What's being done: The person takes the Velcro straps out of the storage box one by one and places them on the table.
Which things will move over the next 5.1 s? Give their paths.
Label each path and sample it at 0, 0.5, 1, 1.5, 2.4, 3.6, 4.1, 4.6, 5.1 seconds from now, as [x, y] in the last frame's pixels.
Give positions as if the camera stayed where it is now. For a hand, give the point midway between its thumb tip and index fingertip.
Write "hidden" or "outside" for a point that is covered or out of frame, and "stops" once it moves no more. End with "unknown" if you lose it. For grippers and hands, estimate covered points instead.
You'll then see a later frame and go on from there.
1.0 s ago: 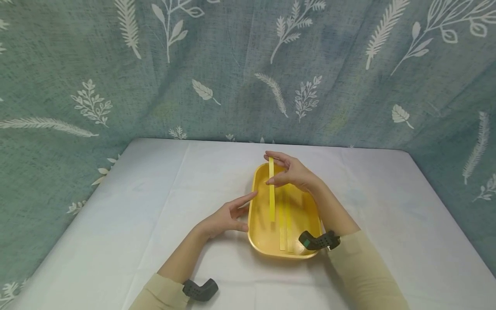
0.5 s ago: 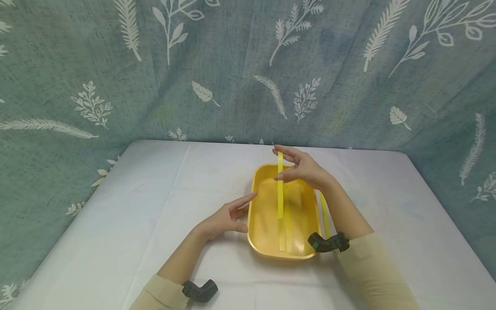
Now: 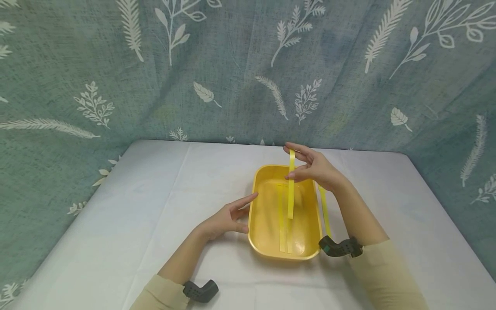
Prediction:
yellow Velcro strap: [291, 182] [303, 187] [322, 191] [338, 200] [343, 214] [337, 220] [337, 218] [340, 221] [340, 216]
right hand: [278, 159] [289, 161] [308, 166] [324, 174] [327, 192] [322, 199] stops

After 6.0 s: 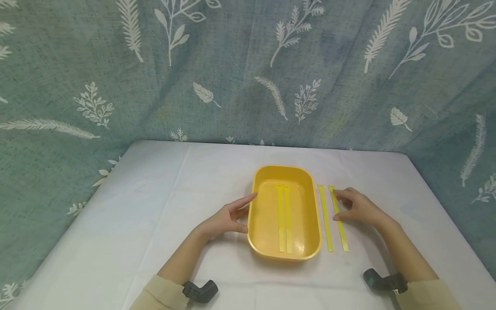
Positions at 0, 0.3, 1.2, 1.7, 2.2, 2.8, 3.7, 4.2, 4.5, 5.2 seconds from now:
yellow Velcro strap: [281, 218] [281, 218] [281, 218] [281, 218] [281, 218] [281, 218] [281, 218] [281, 218] [274, 216] [267, 214]
right hand: [323, 204] [324, 206] [321, 200] [313, 193] [301, 185] [281, 173] [267, 183] [265, 190] [261, 190] [257, 191]

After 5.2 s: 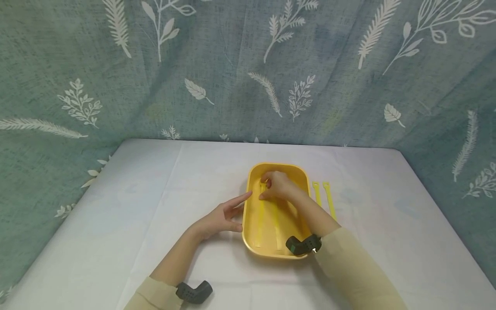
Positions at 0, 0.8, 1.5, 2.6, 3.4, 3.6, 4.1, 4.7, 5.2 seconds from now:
yellow Velcro strap: [261, 213] [254, 207] [266, 196] [274, 188] [294, 180] [300, 181] [321, 185] [341, 193] [360, 203]
right hand: [251, 189] [247, 181] [252, 165] [261, 159] [282, 154] [288, 154] [309, 158] [329, 169] [347, 181]

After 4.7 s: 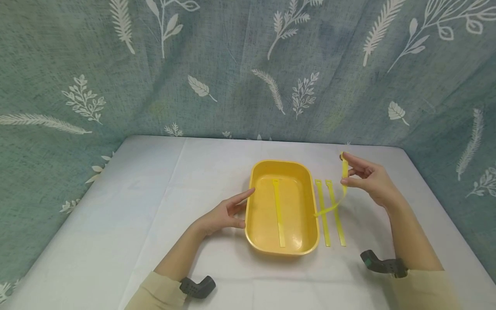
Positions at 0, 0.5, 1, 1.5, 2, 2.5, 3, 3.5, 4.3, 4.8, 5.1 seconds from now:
yellow Velcro strap: [344, 191] [364, 201] [360, 212] [349, 214] stops
right hand: [332, 167] [350, 179] [346, 186] [333, 187] [331, 189] [333, 190] [332, 192] [329, 181] [312, 164] [297, 162] [285, 165]

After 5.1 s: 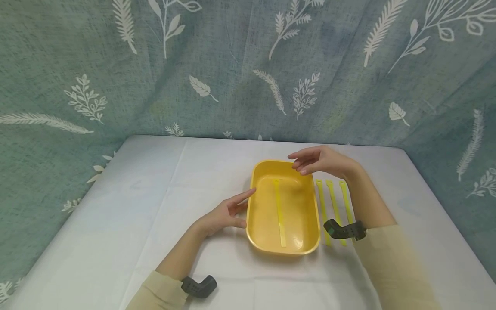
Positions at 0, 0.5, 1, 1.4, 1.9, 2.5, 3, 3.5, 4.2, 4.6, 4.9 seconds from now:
yellow Velcro strap: [280, 213] [280, 213] [280, 213] [278, 213] [273, 213] [272, 213] [270, 207] [275, 205] [271, 199] [271, 194] [274, 190]
right hand: [286, 165] [269, 177] [266, 189] [264, 190] [257, 188] [257, 192] [254, 186] [253, 180] [252, 178] [254, 172] [256, 168]

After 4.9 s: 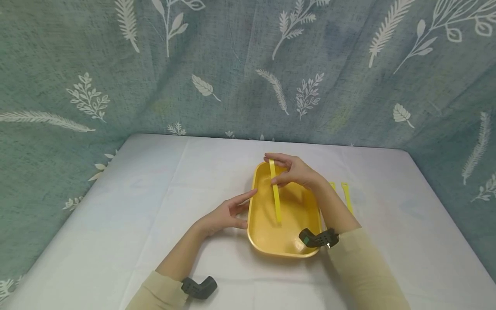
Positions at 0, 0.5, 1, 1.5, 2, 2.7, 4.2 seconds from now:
yellow Velcro strap: [276, 191] [283, 183] [297, 176] [314, 172] [337, 174] [361, 199] [366, 220]
right hand: [258, 169] [267, 160] [282, 152] [300, 149] [323, 151] [344, 175] [347, 202]

